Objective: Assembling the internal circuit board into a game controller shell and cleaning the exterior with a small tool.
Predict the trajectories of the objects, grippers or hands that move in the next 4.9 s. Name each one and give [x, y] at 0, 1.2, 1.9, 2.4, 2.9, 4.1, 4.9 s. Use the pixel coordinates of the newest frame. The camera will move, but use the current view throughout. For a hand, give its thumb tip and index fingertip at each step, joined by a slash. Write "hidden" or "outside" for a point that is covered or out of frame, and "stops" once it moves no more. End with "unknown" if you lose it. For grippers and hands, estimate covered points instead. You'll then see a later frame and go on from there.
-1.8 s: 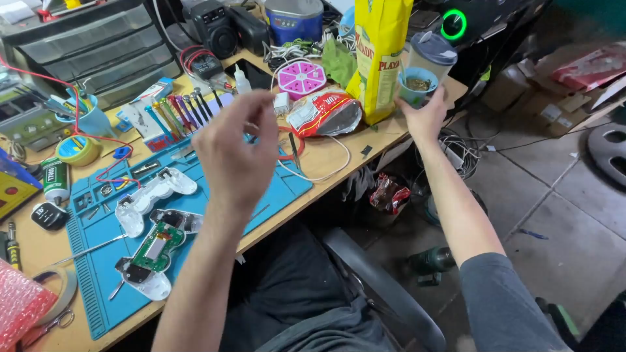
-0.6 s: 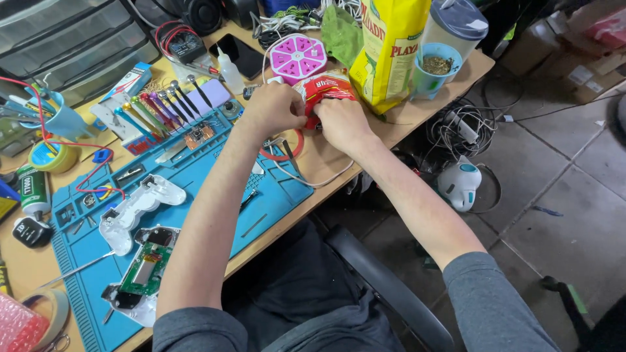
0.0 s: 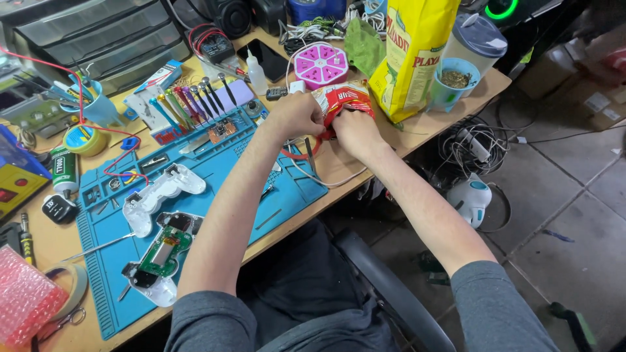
left hand: [322, 131]/[321, 128] [246, 131]/[249, 130] outside outside [132, 266]/[97, 243] outside [118, 294]/[109, 269]
right hand: [342, 125]/[340, 129] outside [271, 253]/[307, 227] [282, 271]/[274, 249] [190, 247]/[161, 220] outside [158, 275]/[130, 237]

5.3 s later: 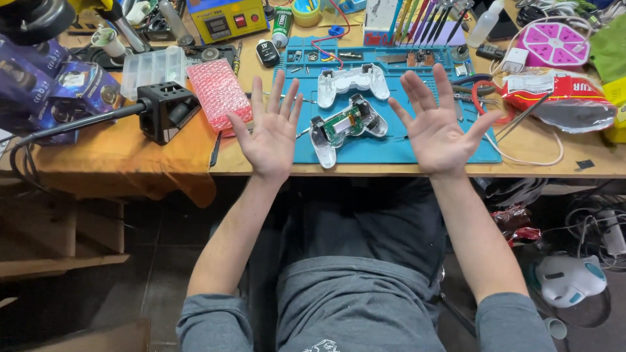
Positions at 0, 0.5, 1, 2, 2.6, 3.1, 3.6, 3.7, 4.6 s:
white controller front shell with button holes: [347, 131] [347, 131] [330, 138] [324, 133] [323, 134] [321, 135] [322, 135] stops
left hand: [225, 115]/[259, 75] [312, 121]/[309, 126] [301, 118]/[305, 115] [333, 158]/[316, 97] [333, 158]/[318, 97] stops
right hand: [503, 117]/[437, 63] [364, 140]/[361, 117] [345, 134]/[332, 112] [329, 136]/[327, 112] [331, 136]/[326, 114] [331, 137]/[329, 113] [334, 137]/[329, 113] [332, 137]/[328, 114] [343, 137]/[344, 114]

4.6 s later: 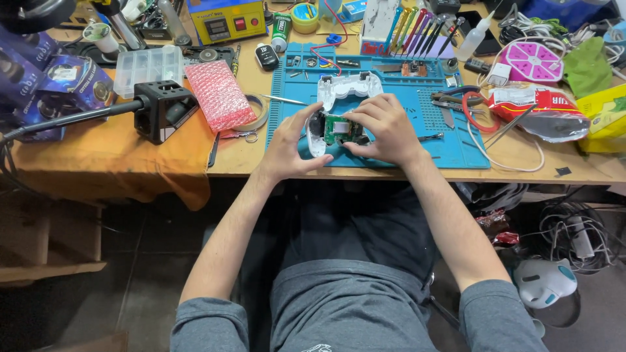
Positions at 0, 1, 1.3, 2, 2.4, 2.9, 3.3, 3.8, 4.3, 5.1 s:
green controller circuit board: [342, 129] [346, 130] [349, 127] [385, 99] [399, 89] [438, 70] [471, 83] [459, 110] [415, 159] [421, 171]
white controller front shell with button holes: [328, 135] [328, 135] [331, 134] [342, 129] [342, 128] [340, 131] [341, 132] [342, 127] stops
left hand: [332, 160]/[322, 102] [331, 158]/[321, 102] [331, 159]/[321, 103] [331, 160]/[315, 100] [331, 158]/[307, 97] [329, 159]/[303, 100] [329, 159]/[302, 102] [332, 149]/[310, 95] [373, 193]/[369, 136] [377, 191]/[374, 156]
right hand: [343, 139]/[344, 117] [351, 140]/[350, 117] [356, 134]/[356, 112] [377, 117]/[388, 99] [387, 108]/[397, 90] [449, 85]/[425, 70] [477, 103]/[452, 74] [462, 134]/[440, 99] [403, 193]/[384, 143] [410, 200]/[394, 154]

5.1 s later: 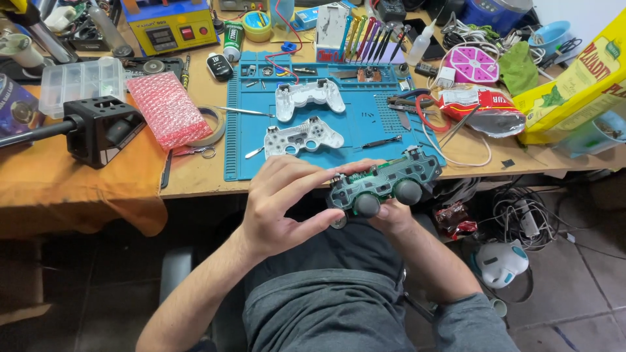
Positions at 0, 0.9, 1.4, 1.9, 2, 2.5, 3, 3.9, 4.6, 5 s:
green controller circuit board: [382, 182] [362, 186] [358, 199] [373, 200] [375, 198] [381, 193] [381, 176] [366, 173] [380, 83] [377, 86]
left hand: [342, 207]/[335, 172] [338, 200]/[336, 188] [338, 201]/[343, 193] [337, 202]/[342, 193] [336, 201]/[342, 192] [335, 199]/[341, 192] [323, 180]/[328, 177] [326, 173]/[332, 168] [277, 146]/[286, 154] [275, 145]/[277, 145]
right hand: [375, 211]/[356, 165] [342, 210]/[342, 175] [336, 213]/[343, 170] [336, 214]/[342, 184] [336, 211]/[343, 183] [333, 208]/[340, 179] [351, 223]/[365, 121] [338, 170]/[350, 143] [382, 97]/[403, 73] [372, 97]/[395, 82]

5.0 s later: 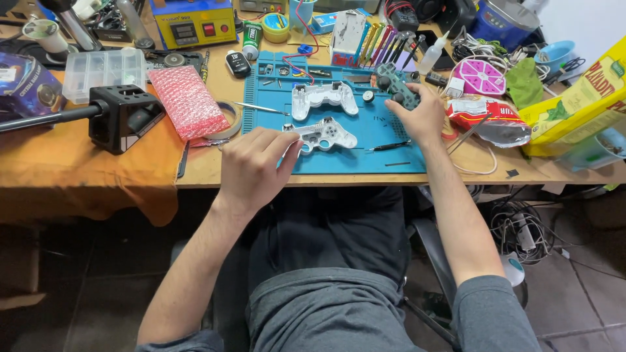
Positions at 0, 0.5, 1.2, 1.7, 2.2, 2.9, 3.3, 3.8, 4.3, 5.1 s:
green controller circuit board: [397, 88] [399, 89] [393, 108] [393, 107] [397, 104] stops
white controller front shell with button holes: [321, 136] [321, 136] [321, 136] [321, 136] [321, 136] [323, 123] stops
left hand: [296, 140]/[297, 140] [297, 141]/[295, 143] [301, 144]/[297, 145] [298, 142]/[296, 142] [266, 137]/[269, 144] [289, 145]/[282, 128] stops
right hand: [385, 101]/[408, 88] [393, 101]/[412, 104] [382, 117]/[405, 111] [382, 122]/[406, 110] [362, 126]/[367, 121] [352, 142]/[355, 120] [350, 137]/[349, 127] [342, 107]/[345, 103] [346, 105]/[346, 108] [364, 117]/[366, 110]

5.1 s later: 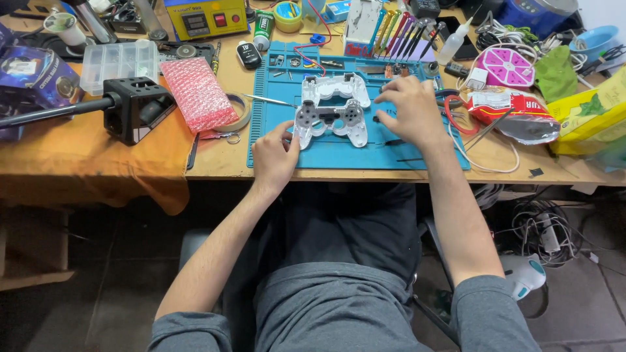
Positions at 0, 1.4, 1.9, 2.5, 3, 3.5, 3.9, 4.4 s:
white controller front shell with button holes: [330, 119] [326, 121] [331, 118] [326, 117] [330, 117] [375, 138] [362, 126] [331, 117]
left hand: [295, 138]/[295, 122] [297, 138]/[296, 122] [297, 138]/[296, 122] [299, 133]/[294, 120] [297, 125]/[292, 119] [319, 150]/[329, 152] [313, 139]/[309, 125] [302, 141]/[296, 127]
right hand: [378, 111]/[380, 105] [390, 108]/[394, 106] [381, 124]/[383, 118] [348, 143]/[367, 123] [359, 132]/[361, 127] [416, 155]/[426, 156] [395, 147]/[405, 144] [358, 143]/[359, 138]

